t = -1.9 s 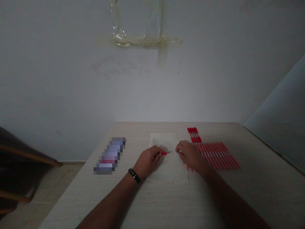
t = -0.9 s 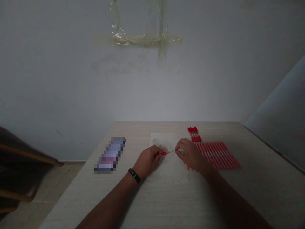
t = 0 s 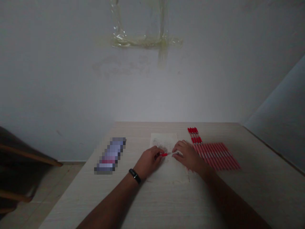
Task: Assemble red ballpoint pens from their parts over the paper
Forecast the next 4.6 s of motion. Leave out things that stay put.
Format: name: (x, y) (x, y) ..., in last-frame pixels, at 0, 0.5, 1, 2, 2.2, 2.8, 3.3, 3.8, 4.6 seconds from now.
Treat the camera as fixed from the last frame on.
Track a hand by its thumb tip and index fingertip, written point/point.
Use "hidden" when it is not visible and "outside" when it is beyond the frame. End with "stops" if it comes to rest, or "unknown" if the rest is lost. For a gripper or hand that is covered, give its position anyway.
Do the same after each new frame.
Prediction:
clear pen barrel with red grip: (164, 155) (166, 158) (168, 156) (168, 155) (168, 155) (169, 154) (168, 153) (169, 153) (171, 152)
right hand: (174, 156)/(174, 154) (169, 160)/(169, 159) (169, 158)/(171, 160) (172, 155)/(174, 156) (172, 156)/(173, 155) (172, 155)/(172, 153) (173, 154)/(173, 153) (174, 153)/(173, 153) (177, 151)/(177, 152)

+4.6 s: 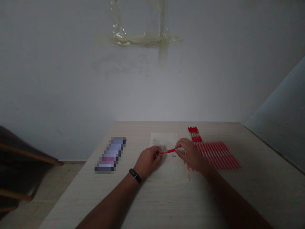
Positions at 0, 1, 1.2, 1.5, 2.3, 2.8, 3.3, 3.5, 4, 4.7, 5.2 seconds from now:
clear pen barrel with red grip: (172, 151) (175, 154) (170, 154) (168, 154) stops
thin red ink refill: (163, 153) (163, 149) (164, 149) (164, 149) (165, 151) (165, 151) (165, 150) (165, 150) (166, 153) (173, 153) (174, 156)
left hand: (161, 155)/(162, 157) (157, 152)/(158, 152) (157, 152)/(158, 153) (158, 152)/(159, 153) (159, 154)/(160, 154) (159, 154)/(160, 154) (160, 154)/(160, 154) (160, 153)/(160, 154) (161, 156)/(161, 156) (156, 153)/(158, 149) (161, 154)/(163, 150)
right hand: (177, 150)/(177, 151) (179, 153)/(180, 153) (174, 153)/(175, 153) (171, 156)/(172, 155) (171, 157)/(171, 154) (173, 159)/(172, 152) (173, 156)/(172, 150) (173, 156)/(172, 151) (175, 155)/(174, 151) (180, 154)/(181, 154) (179, 158)/(179, 156)

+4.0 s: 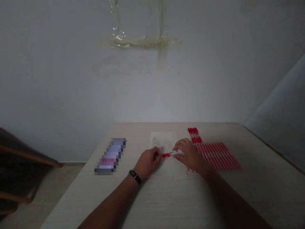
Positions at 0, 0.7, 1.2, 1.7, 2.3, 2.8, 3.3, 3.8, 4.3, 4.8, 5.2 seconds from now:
thin red ink refill: (166, 154) (173, 154) (174, 157) hidden hidden hidden hidden hidden hidden hidden (174, 157)
left hand: (161, 157)/(161, 158) (155, 154)/(158, 150) (161, 155)/(163, 151) (165, 158)/(168, 156) (164, 159)/(166, 155) (161, 161)/(165, 159) (163, 160)/(166, 155) (162, 158)/(164, 156) (162, 158)/(164, 156) (163, 158)/(164, 157) (169, 162)/(170, 160)
right hand: (175, 156)/(174, 152) (180, 155)/(181, 155) (179, 159)/(179, 157) (172, 157)/(173, 157) (170, 157)/(174, 160) (171, 161)/(170, 159) (168, 164)/(168, 162) (170, 162)/(171, 159) (172, 160)/(173, 160) (175, 158)/(175, 158) (182, 152)/(182, 153)

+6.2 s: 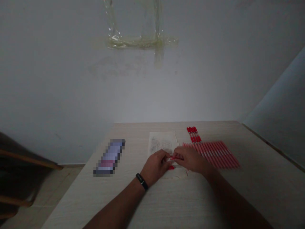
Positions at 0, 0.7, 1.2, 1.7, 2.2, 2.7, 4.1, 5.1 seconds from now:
left hand: (172, 163)/(171, 160) (165, 161)/(166, 162) (164, 161)/(167, 162) (163, 161)/(167, 159) (159, 158)/(163, 155) (149, 144)/(148, 148) (148, 148)/(150, 148) (165, 163)/(167, 165)
right hand: (176, 160)/(176, 160) (179, 160)/(179, 161) (180, 161)/(178, 161) (180, 160)/(178, 160) (180, 154)/(180, 155) (190, 143)/(192, 146) (189, 144)/(189, 146) (178, 160)/(178, 161)

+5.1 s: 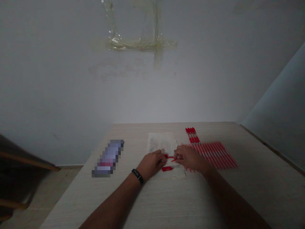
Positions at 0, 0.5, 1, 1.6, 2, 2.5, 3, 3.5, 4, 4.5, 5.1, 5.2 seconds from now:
clear pen with red cap: (169, 169) (169, 169) (169, 169) (169, 169) (169, 169) (168, 165) (163, 156) (163, 156) (160, 153) (159, 153) stops
left hand: (164, 163)/(165, 165) (163, 159)/(164, 159) (164, 159)/(165, 161) (167, 161)/(165, 160) (170, 167)/(169, 158) (168, 169)/(173, 160) (162, 159)/(166, 156) (162, 160)/(167, 156) (161, 157)/(162, 150) (159, 154)/(160, 144) (161, 161)/(166, 156) (160, 158)/(164, 153)
right hand: (177, 160)/(176, 161) (173, 158)/(172, 158) (172, 159)/(171, 160) (169, 160)/(168, 160) (175, 156)/(174, 157) (176, 153)/(176, 154) (177, 152)/(176, 153) (174, 153)/(170, 150) (172, 162)/(169, 161) (172, 169)/(170, 168) (170, 159)/(169, 156) (170, 158)/(168, 155)

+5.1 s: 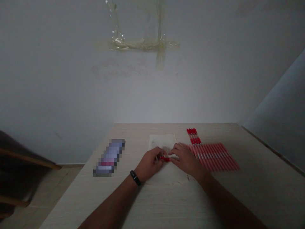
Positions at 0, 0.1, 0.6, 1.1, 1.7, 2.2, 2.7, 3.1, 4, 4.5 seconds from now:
clear pen barrel with red grip: (167, 160) (167, 160) (165, 159) (172, 147) (171, 151) (171, 152) stops
left hand: (162, 162)/(167, 157) (161, 159)/(165, 154) (158, 156)/(162, 148) (159, 157)/(163, 149) (163, 156)/(165, 155) stops
right hand: (171, 160)/(170, 157) (171, 159)/(169, 156) (170, 159)/(170, 159) (177, 149)/(174, 147) (175, 150)/(173, 151) (174, 153)/(174, 154) (173, 153)/(174, 156) (172, 155)/(174, 156) (173, 152)/(176, 160) (173, 151)/(177, 159)

